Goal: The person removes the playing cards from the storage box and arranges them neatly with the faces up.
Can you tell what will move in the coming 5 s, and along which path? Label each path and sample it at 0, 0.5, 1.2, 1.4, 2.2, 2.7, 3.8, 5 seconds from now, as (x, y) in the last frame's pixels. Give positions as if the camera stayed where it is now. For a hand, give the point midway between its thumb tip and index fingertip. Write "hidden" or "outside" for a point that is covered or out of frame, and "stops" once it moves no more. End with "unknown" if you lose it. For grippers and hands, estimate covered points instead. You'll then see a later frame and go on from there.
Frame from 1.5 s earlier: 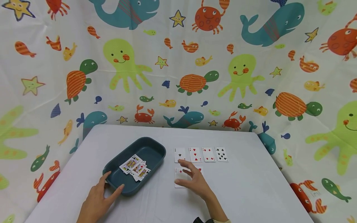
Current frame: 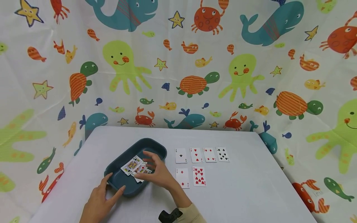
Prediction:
jack of clubs card: (132, 165) (132, 165) (132, 165) (132, 165) (130, 167) (130, 168) (131, 163) (161, 169)
right hand: (136, 163) (129, 162) (123, 164) (124, 164) (126, 166) (125, 168) (125, 164) (157, 170)

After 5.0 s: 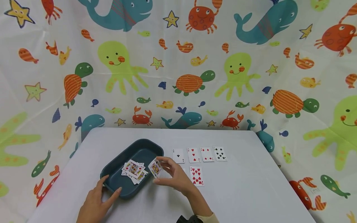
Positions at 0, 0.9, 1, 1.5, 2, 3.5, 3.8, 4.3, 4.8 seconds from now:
jack of clubs card: (156, 167) (198, 172) (201, 173) (212, 177) stops
right hand: (152, 169) (195, 174) (199, 175) (209, 178) (210, 178) (203, 173) (196, 168) (187, 164) (165, 167)

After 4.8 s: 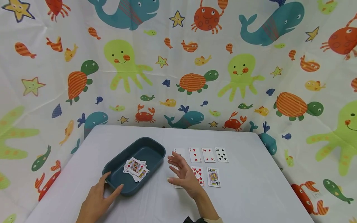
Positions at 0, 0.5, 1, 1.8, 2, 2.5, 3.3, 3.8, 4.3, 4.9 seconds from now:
diamond face card: (135, 166) (135, 166) (135, 166) (136, 165) (135, 166) (133, 166) (133, 163) (133, 158) (141, 154) (165, 155)
right hand: (167, 166) (142, 162) (128, 165) (128, 168) (128, 169) (128, 170) (128, 167) (128, 159) (137, 154) (163, 153)

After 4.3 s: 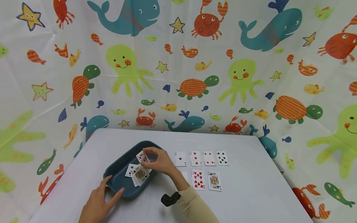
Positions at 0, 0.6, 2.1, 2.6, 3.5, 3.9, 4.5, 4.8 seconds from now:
diamond face card: (143, 157) (166, 158) (225, 175) (227, 175) (227, 177) (229, 179) stops
right hand: (138, 158) (164, 156) (222, 172) (225, 174) (225, 174) (217, 168) (198, 169) (193, 168)

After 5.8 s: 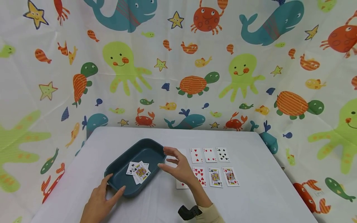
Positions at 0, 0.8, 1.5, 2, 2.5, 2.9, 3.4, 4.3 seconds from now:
spade face card: (141, 172) (141, 172) (140, 172) (140, 171) (139, 171) (138, 170) (136, 167) (149, 164)
right hand: (159, 158) (132, 170) (131, 173) (131, 175) (131, 175) (131, 173) (129, 167) (144, 162)

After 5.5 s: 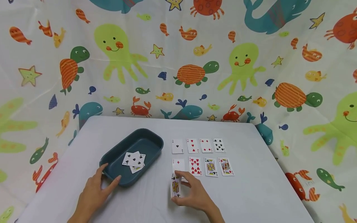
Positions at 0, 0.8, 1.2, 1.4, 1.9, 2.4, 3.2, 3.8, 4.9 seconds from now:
spade face card: (176, 186) (181, 191) (180, 190) (178, 190) (179, 190) (182, 195) stops
right hand: (169, 186) (172, 194) (172, 194) (172, 194) (171, 193) (162, 183) (139, 164) (126, 156) (118, 159)

